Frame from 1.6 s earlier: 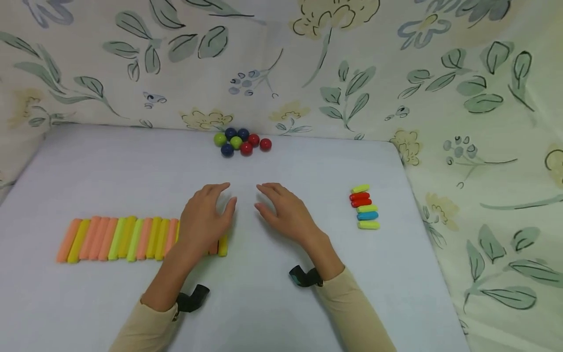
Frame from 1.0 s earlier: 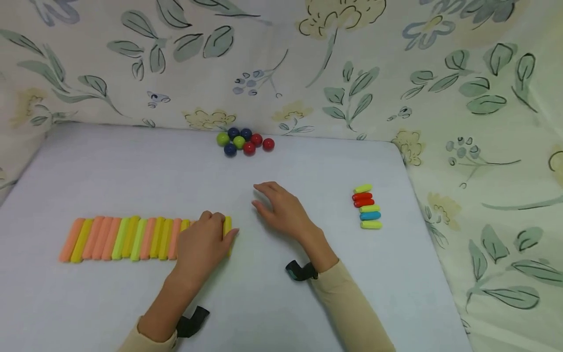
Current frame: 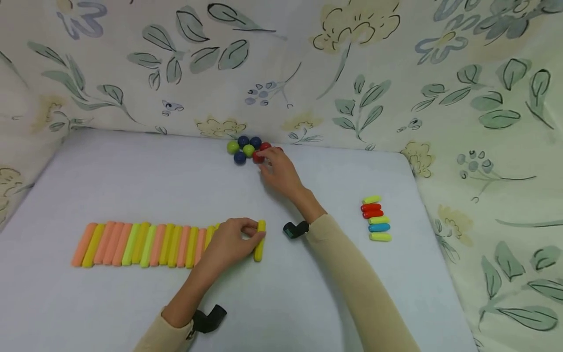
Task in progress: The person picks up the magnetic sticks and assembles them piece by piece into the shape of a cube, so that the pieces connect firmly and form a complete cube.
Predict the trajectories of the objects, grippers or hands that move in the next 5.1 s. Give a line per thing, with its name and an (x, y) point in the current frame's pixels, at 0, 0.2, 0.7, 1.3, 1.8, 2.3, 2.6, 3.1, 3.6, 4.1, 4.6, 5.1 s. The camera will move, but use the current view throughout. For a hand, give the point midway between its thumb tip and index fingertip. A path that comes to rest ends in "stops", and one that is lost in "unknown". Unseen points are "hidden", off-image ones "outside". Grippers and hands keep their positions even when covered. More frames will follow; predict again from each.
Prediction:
long yellow magnetic stick: (259, 241) (260, 239) (266, 234) (274, 215) (273, 212) (273, 212) (273, 212) (270, 211) (271, 212) (271, 211) (274, 209) (275, 209)
red magnetic ball: (258, 156) (257, 156) (259, 172) (274, 189) stops
red magnetic ball: (278, 153) (278, 153) (278, 153) (278, 153) (278, 153) (278, 153) (278, 153) (278, 153) (278, 153) (278, 152) (287, 165) (287, 222)
left hand: (260, 232) (261, 232) (267, 227) (270, 209) stops
right hand: (258, 161) (255, 158) (256, 172) (272, 187) (270, 189) (270, 189) (270, 189) (270, 188) (271, 185) (277, 149) (284, 163) (283, 222)

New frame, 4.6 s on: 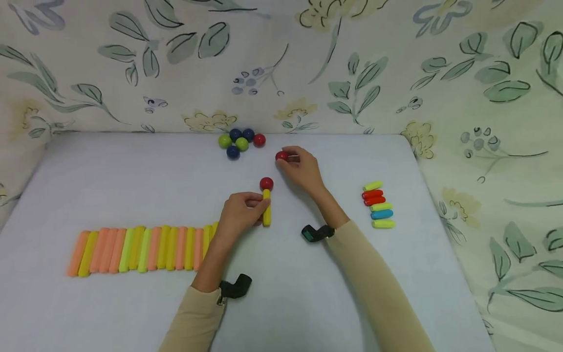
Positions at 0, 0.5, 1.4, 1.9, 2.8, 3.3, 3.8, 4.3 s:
long yellow magnetic stick: (267, 207) (267, 207) (267, 207) (268, 207) (271, 207) (281, 209) (299, 208) (301, 209)
red magnetic ball: (267, 184) (267, 184) (267, 184) (267, 184) (269, 183) (278, 185) (295, 185) (298, 186)
red magnetic ball: (281, 157) (284, 217) (268, 232) (269, 232) (271, 231) (284, 234) (302, 234) (305, 234)
long peach magnetic stick: hidden hidden hidden hidden (224, 249) (224, 249) (226, 235) (237, 235)
left hand: (264, 201) (266, 201) (266, 200) (267, 200) (247, 192) (226, 218) (229, 245) (238, 238)
right hand: (279, 155) (281, 217) (269, 233) (278, 193) (269, 202) (281, 204) (297, 204) (301, 204)

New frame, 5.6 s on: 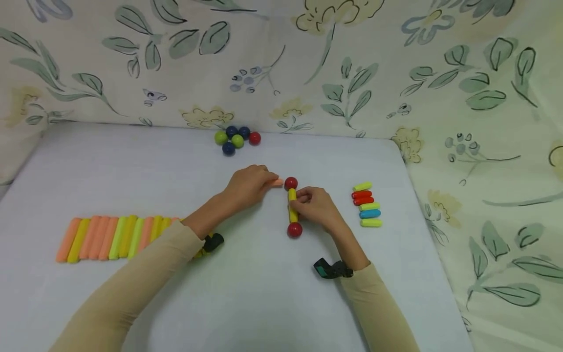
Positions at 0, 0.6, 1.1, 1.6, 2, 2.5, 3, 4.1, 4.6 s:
dark blue magnetic ball: (228, 149) (228, 149) (231, 149) (232, 163) (240, 175) (247, 178) stops
left hand: (277, 182) (269, 178) (231, 149) (234, 166) (244, 177) (252, 180) (255, 181) (239, 174) (204, 207)

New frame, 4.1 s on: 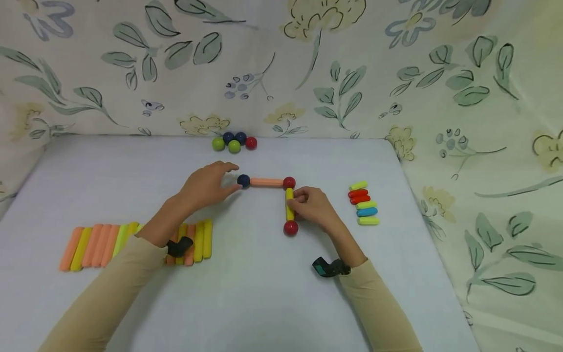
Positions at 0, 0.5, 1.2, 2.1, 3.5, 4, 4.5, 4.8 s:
long yellow magnetic stick: (208, 239) (208, 239) (215, 229) (233, 200) (242, 203) stops
left hand: (236, 178) (202, 210) (215, 229) (231, 192) (234, 193) (200, 220) (204, 188) (212, 160)

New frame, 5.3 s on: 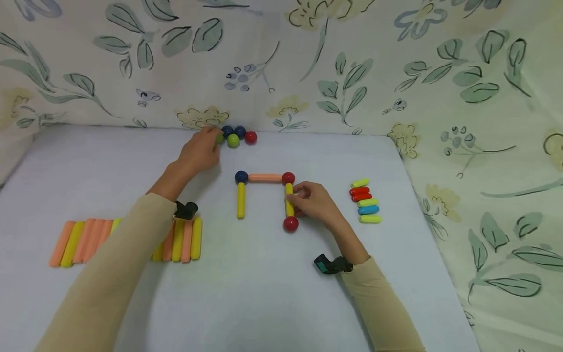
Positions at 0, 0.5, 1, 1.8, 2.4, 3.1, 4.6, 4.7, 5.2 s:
green magnetic ball: (218, 137) (213, 152) (228, 192) (245, 225) (243, 225) (243, 225) (236, 221) stops
left hand: (217, 140) (214, 153) (232, 196) (243, 229) (246, 231) (249, 230) (234, 218) (221, 215) (201, 238)

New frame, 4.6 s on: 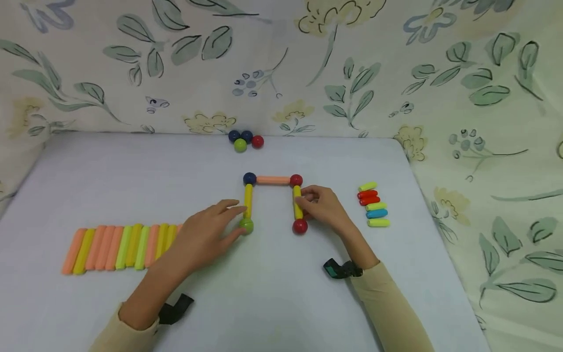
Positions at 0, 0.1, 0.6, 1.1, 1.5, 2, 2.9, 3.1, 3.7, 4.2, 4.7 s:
long yellow magnetic stick: hidden hidden (208, 239) (220, 236) (220, 221) (273, 214) (278, 225) (279, 227) (277, 226) stops
left hand: (243, 223) (230, 220) (211, 243) (220, 240) (225, 222) (277, 218) (281, 228) (282, 229) (276, 229) (234, 216) (226, 213)

